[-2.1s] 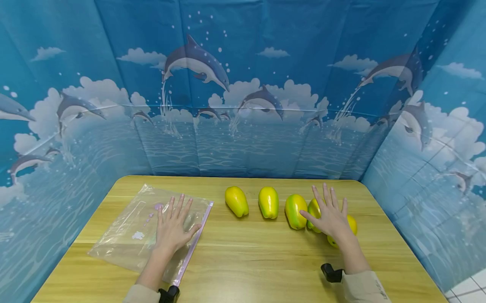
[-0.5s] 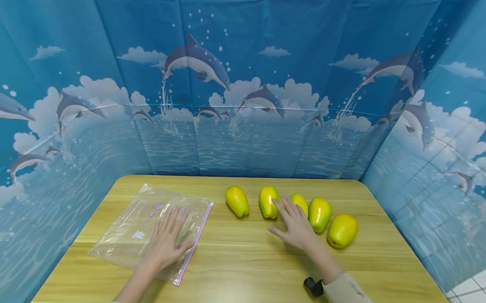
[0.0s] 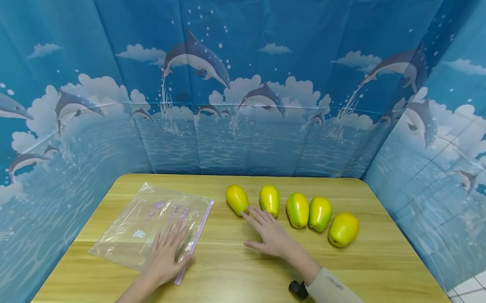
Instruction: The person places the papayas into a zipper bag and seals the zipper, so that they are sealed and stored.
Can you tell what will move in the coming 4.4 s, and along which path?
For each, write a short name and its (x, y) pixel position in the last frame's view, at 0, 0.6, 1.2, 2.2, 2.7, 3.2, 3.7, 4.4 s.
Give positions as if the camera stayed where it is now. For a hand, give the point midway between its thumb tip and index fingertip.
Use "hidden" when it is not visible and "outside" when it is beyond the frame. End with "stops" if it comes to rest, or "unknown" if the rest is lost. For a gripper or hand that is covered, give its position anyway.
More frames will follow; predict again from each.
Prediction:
left hand: (199, 241) (199, 249) (198, 250) (195, 249) (196, 255) (195, 260) stops

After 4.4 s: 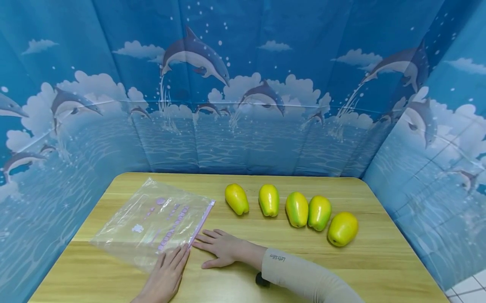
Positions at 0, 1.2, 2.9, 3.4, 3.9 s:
left hand: (195, 259) (188, 253) (184, 248) (182, 248) (181, 244)

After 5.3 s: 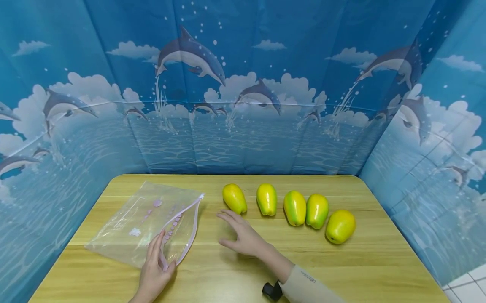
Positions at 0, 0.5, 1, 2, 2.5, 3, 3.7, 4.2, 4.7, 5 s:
yellow papaya: (340, 226) (340, 226) (340, 226) (340, 226) (341, 226) (344, 226) (344, 219) (318, 208) (268, 212) (246, 221)
right hand: (225, 227) (283, 207) (328, 210) (351, 224) (354, 226) (355, 226) (356, 221) (328, 210) (279, 214) (257, 223)

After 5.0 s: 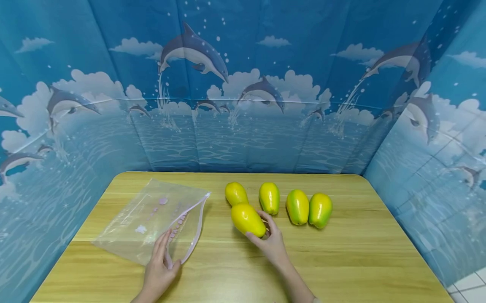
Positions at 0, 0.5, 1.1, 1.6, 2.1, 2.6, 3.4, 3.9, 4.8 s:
yellow papaya: (248, 221) (219, 232) (200, 236) (194, 236) (189, 236) (185, 236) (178, 231) (174, 230) (172, 228)
right hand: (259, 222) (230, 232) (211, 236) (203, 235) (198, 235) (196, 235) (194, 232) (194, 230) (197, 229)

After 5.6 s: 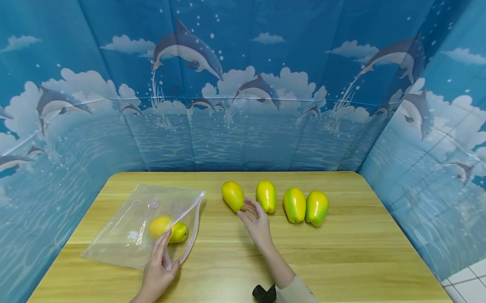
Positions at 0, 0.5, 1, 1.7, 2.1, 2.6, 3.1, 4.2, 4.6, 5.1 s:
yellow-green papaya: (317, 208) (317, 208) (317, 208) (317, 207) (318, 207) (320, 207) (321, 204) (265, 201) (240, 211) (218, 221)
right hand: (250, 205) (287, 198) (316, 202) (327, 210) (329, 210) (332, 210) (335, 206) (278, 205) (255, 214) (232, 223)

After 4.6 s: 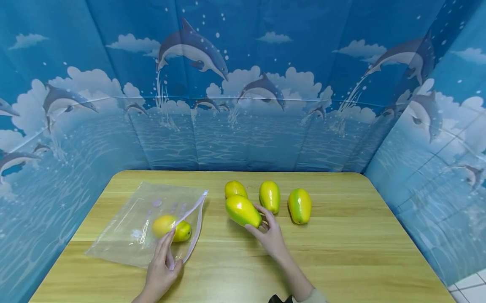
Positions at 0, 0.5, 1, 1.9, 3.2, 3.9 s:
yellow-green papaya: (244, 211) (221, 221) (210, 225) (200, 228) (181, 236) (172, 236)
right hand: (258, 215) (235, 223) (224, 226) (214, 228) (197, 234) (193, 235)

